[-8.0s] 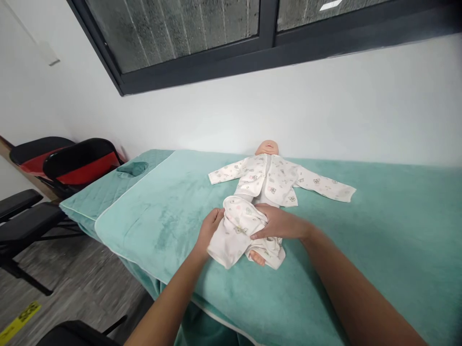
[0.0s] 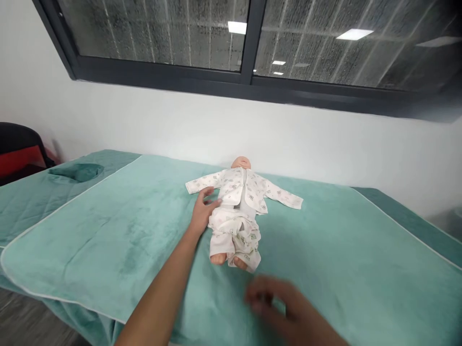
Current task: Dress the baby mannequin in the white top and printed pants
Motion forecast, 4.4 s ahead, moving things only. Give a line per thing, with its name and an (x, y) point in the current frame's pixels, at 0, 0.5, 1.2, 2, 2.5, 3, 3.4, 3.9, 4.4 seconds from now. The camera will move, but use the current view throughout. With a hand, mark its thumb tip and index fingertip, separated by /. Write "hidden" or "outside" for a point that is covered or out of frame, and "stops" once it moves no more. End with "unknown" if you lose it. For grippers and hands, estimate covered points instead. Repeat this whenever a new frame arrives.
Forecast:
left hand: (221, 202)/(216, 192) (237, 212)/(238, 195) (214, 186)/(216, 190) (207, 199)/(212, 191) (214, 200)/(214, 193) (228, 212)/(228, 213) (227, 223)/(225, 223) (226, 196)/(223, 200) (227, 182)/(224, 185)
right hand: (254, 272)/(250, 278) (243, 190)/(248, 192) (249, 187)/(250, 190) (270, 192)/(265, 184) (269, 189)/(269, 181) (245, 219)/(248, 221) (250, 228)/(252, 226) (253, 202)/(255, 204) (250, 180)/(252, 184)

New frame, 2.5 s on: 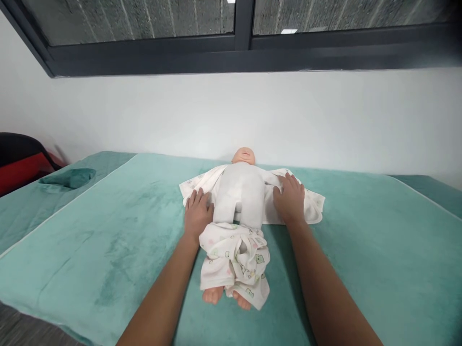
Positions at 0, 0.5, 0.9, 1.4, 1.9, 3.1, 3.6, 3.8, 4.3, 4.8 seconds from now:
printed baby pants: (235, 260) (235, 263) (235, 266) (238, 249) (237, 241) (242, 241) (242, 244) (241, 241) (241, 242) (243, 235)
white long-sleeved baby top: (248, 195) (243, 187) stops
left hand: (210, 204)/(212, 195) (223, 227)/(224, 227) (221, 244)/(219, 241) (222, 204)/(219, 208) (225, 182)/(222, 186) (223, 188)/(219, 190) unknown
right hand: (279, 188)/(279, 178) (245, 238)/(250, 238) (252, 251)/(255, 246) (257, 210)/(260, 212) (253, 180)/(257, 184) (264, 193)/(270, 190) (264, 189)/(263, 185) (264, 190)/(264, 186) (264, 186)/(261, 186) (259, 171)/(258, 177)

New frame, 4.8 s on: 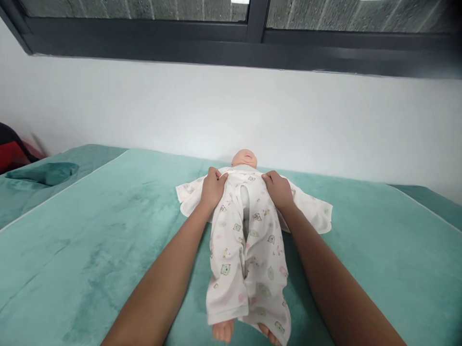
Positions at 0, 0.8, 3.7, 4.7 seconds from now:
left hand: (225, 175)/(221, 179) (223, 195)/(226, 191) (223, 184)/(225, 181) (230, 168)/(231, 170)
right hand: (265, 175)/(264, 181) (268, 192)/(266, 197) (265, 193)/(263, 190) (252, 168)/(255, 173)

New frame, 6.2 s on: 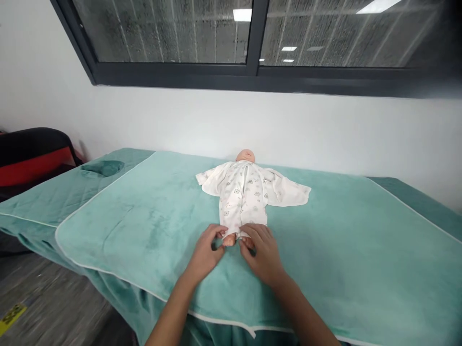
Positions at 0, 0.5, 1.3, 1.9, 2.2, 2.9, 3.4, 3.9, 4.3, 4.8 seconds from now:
left hand: (224, 243)/(228, 231) (228, 244)/(227, 240) (231, 249)/(231, 235) (259, 238)/(260, 232) (251, 240)/(254, 241) (231, 226)/(228, 227) (236, 247)/(226, 247) (230, 246)/(231, 247) (223, 239)/(223, 246) (218, 196)/(222, 193)
right hand: (244, 241)/(240, 230) (237, 240)/(232, 239) (256, 244)/(259, 234) (269, 245)/(268, 248) (273, 251)/(272, 250) (281, 243)/(279, 243) (263, 253)/(258, 257) (265, 251)/(261, 255) (271, 247)/(267, 250) (268, 205)/(263, 202)

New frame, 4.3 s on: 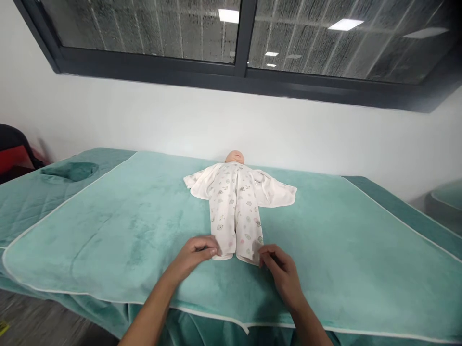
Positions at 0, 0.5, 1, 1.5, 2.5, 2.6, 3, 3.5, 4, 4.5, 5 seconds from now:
left hand: (217, 248)/(217, 255) (209, 201)/(213, 196) (216, 202)/(219, 200) (219, 204)/(219, 204) (199, 190)/(198, 185) (199, 190)/(198, 185) (200, 189)/(198, 185) (201, 189)/(200, 188) (200, 186)/(199, 186) (237, 178)/(239, 178) (228, 166)/(231, 163)
right hand: (265, 252)/(261, 255) (259, 207)/(255, 205) (256, 207)/(253, 212) (253, 208)/(251, 208) (276, 176)/(273, 179) (265, 169)/(260, 171) (247, 187)/(250, 189) (249, 203)/(251, 209) (241, 169)/(240, 170) (244, 168)/(243, 169) (245, 167)/(243, 169)

